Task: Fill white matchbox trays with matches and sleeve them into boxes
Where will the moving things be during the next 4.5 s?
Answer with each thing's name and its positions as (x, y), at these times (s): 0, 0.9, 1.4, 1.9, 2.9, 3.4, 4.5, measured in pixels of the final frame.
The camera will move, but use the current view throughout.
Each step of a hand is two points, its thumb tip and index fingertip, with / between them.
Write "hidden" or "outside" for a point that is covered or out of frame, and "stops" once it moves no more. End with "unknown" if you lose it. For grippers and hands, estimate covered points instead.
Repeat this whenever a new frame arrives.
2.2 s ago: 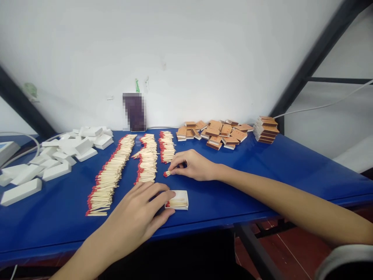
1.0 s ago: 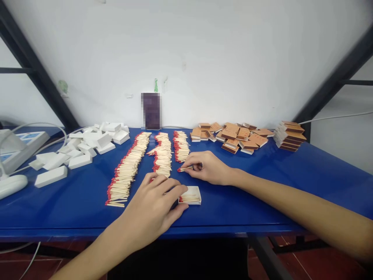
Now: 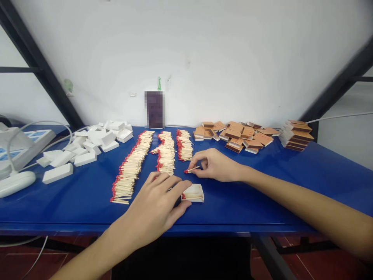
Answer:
small bunch of red-tipped matches: (191, 170) (191, 169) (191, 169) (193, 190) (189, 194) (189, 195) hidden
left hand: (188, 199)/(191, 189) (190, 202)/(192, 192) (189, 199)/(191, 189) (185, 197)/(190, 173) (188, 198)/(188, 189) (189, 199)/(187, 193) (188, 198)/(190, 190)
right hand: (194, 172)/(190, 173) (195, 172)/(191, 174) (196, 171)/(192, 173) (198, 192)/(193, 194) (192, 195)/(192, 200) (193, 195)/(191, 201) (196, 162)/(191, 160)

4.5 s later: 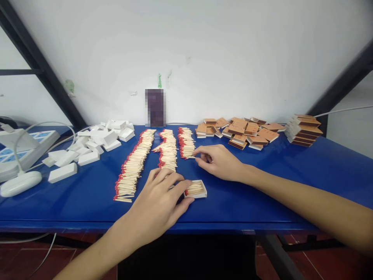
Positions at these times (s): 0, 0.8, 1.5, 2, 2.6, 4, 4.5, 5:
left hand: (191, 195)/(193, 188) (195, 200)/(193, 197) (194, 200)/(195, 195) (194, 200)/(193, 198) (193, 201)/(193, 198) (193, 201)/(198, 190) stops

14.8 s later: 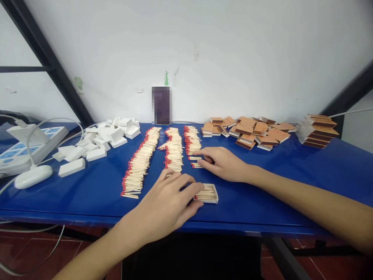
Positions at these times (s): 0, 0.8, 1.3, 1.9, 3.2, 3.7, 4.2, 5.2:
left hand: (200, 200)/(203, 192) (200, 200)/(202, 192) (200, 200)/(202, 193) (200, 201)/(202, 193) (200, 201)/(203, 192) (199, 200)/(206, 178) (200, 200)/(202, 191) (200, 200)/(202, 193)
right hand: (199, 160)/(192, 156) (198, 161)/(193, 158) (199, 159)/(193, 156) (199, 160)/(195, 159) (199, 160)/(195, 160) (196, 164)/(191, 158) (195, 166)/(192, 161) (195, 165)/(196, 167)

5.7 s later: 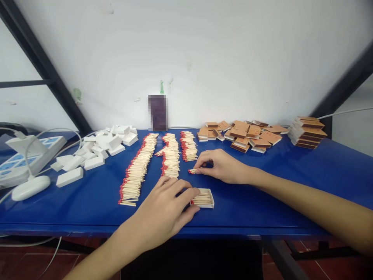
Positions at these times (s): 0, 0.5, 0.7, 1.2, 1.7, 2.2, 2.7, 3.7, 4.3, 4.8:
white matchbox tray: (202, 198) (202, 198) (202, 198) (202, 198) (202, 198) (202, 198) (202, 198) (199, 196) (198, 194) (195, 195)
small bunch of red-tipped matches: (195, 171) (195, 171) (195, 171) (195, 171) (195, 171) (196, 172) (196, 172) (194, 194) stops
left hand: (195, 205)/(199, 199) (196, 206)/(199, 198) (196, 206)/(199, 198) (196, 206)/(199, 198) (195, 205)/(199, 199) (196, 206)/(199, 198) (197, 205)/(200, 198) (190, 202)/(198, 176) (192, 201)/(192, 189) (191, 198)/(190, 188)
right hand: (193, 171)/(194, 172) (194, 172)/(194, 173) (195, 172)/(195, 174) (196, 171)/(194, 174) (198, 171)/(195, 174) (198, 171)/(196, 174) (199, 171)/(196, 175) (194, 196)/(195, 201) (194, 195)/(196, 196) (194, 198)/(199, 198)

